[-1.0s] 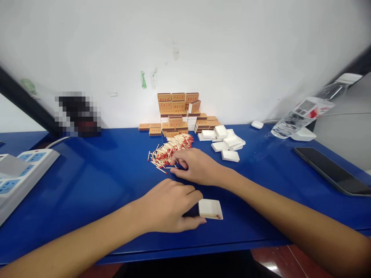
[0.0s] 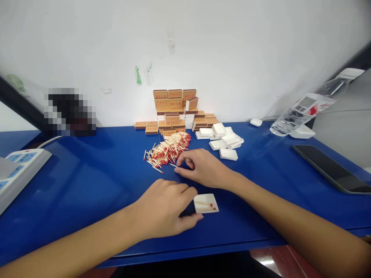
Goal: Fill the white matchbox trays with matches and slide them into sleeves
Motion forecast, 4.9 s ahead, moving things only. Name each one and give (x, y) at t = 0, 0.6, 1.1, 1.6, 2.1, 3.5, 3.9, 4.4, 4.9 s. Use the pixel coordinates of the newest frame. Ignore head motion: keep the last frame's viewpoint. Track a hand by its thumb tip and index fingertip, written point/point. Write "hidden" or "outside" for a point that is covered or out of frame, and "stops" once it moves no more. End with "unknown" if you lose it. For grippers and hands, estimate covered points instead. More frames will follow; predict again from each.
white matchbox tray: (206, 204) (191, 179) (191, 178) (199, 210) (201, 216) (190, 184) (190, 185) (190, 185) (187, 179)
red-tipped match: (174, 166) (187, 170) (191, 176) hidden hidden hidden hidden hidden hidden
bunch of red-tipped matches: hidden hidden hidden hidden hidden (176, 139) (175, 139) (174, 139) (184, 146)
left hand: (198, 212)/(190, 201) (198, 196)/(177, 185) (196, 193)/(178, 184) (203, 222)/(189, 206) (202, 233)/(186, 212) (187, 194)/(180, 182) (187, 194)/(180, 182) (188, 194)/(181, 182) (185, 187)/(178, 177)
right hand: (179, 168)/(182, 168) (192, 169)/(197, 173) (192, 168)/(203, 177) (185, 162)/(189, 167) (164, 173)/(168, 174) (179, 140)/(183, 142) (173, 139)/(181, 141) (176, 140)/(180, 143) (181, 147)/(187, 151)

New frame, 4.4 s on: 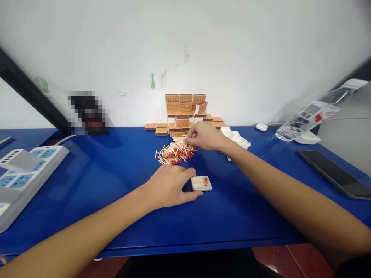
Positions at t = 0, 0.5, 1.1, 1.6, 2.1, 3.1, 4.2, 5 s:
bunch of red-tipped matches: (185, 141) (197, 147) (194, 170) (195, 175) (195, 175) (195, 175) (198, 176) (200, 177)
red-tipped match: hidden (207, 166) (222, 201) stops
left hand: (199, 192)/(192, 181) (197, 186)/(189, 176) (198, 185)/(185, 178) (199, 186)/(190, 175) (199, 186)/(189, 177) (199, 186)/(190, 176) (199, 185)/(186, 178) (200, 185)/(186, 178)
right hand: (186, 141)/(190, 144) (195, 148)/(199, 152) (194, 171)/(202, 174) (200, 176)/(204, 175) (196, 177)/(203, 178) (202, 177)/(205, 179) (200, 177)/(202, 178) (196, 174)/(199, 174)

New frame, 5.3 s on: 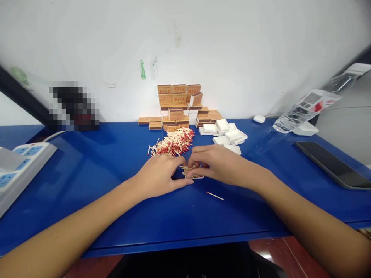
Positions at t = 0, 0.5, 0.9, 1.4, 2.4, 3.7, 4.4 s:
right hand: (191, 173)/(193, 172) (193, 175)/(196, 175) (195, 175)/(187, 179) (196, 175)/(190, 181) (196, 170)/(198, 173) (193, 169)/(198, 172) (197, 168)/(201, 171)

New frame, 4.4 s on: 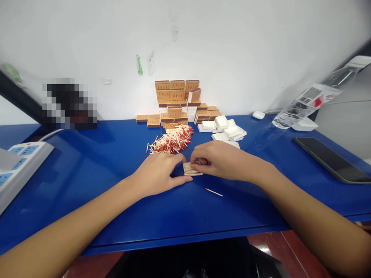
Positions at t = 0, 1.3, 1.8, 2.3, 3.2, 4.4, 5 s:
white matchbox tray: (192, 169) (191, 168) (193, 170) (192, 169) (195, 170) (198, 186) (197, 184)
red-tipped match: (214, 192) (214, 192) (214, 192) (214, 193) (194, 162) hidden hidden
left hand: (191, 177)/(180, 169) (194, 179)/(177, 172) (193, 180)/(181, 168) (197, 188)/(179, 171) (195, 182)/(182, 181) (198, 198)/(189, 184) (197, 195)/(187, 183)
right hand: (196, 165)/(199, 168) (190, 176)/(196, 179) (191, 164)/(197, 169) (215, 193)/(219, 189) (198, 164)/(206, 169) (182, 145)/(185, 147) (181, 144)/(184, 148)

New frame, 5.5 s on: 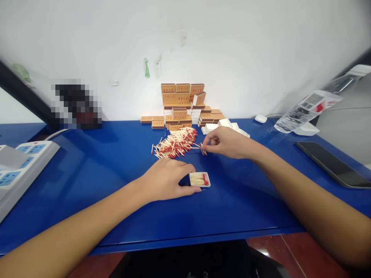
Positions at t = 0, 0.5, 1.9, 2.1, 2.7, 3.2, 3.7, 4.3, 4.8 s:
red-tipped match: hidden hidden (202, 149) (203, 164) hidden hidden hidden hidden hidden
red-tipped match: hidden hidden (200, 146) (200, 146) (200, 146) (201, 147) (202, 150) (198, 169) hidden
left hand: (200, 189)/(191, 179) (199, 183)/(192, 172) (208, 204)/(190, 184) (206, 195)/(189, 184) (207, 193)/(193, 177) (201, 185)/(193, 173) (201, 184)/(193, 172) (199, 181)/(188, 173) (203, 187)/(188, 174)
right hand: (203, 148)/(206, 152) (205, 148)/(208, 152) (208, 154)/(211, 156) (209, 168)/(213, 171) (210, 175)/(224, 184) (203, 151)/(202, 147) (208, 152)/(209, 154) (200, 168)/(203, 168) (200, 154)/(203, 156)

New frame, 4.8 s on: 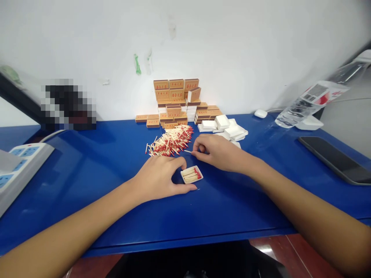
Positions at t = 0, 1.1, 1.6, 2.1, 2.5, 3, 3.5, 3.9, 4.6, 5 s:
red-tipped match: hidden (182, 148) (191, 173) hidden hidden hidden hidden hidden hidden hidden
pinch of red-tipped matches: hidden hidden hidden (175, 136) (174, 138) (172, 132) (188, 169) stops
right hand: (194, 152)/(197, 155) (187, 147)/(189, 149) (196, 174)/(202, 174) (179, 136)/(179, 134) (178, 138)/(177, 137) (176, 132)/(178, 134) (189, 169)/(194, 172) (195, 172)/(200, 174) (193, 169)/(198, 171) (191, 171)/(198, 172)

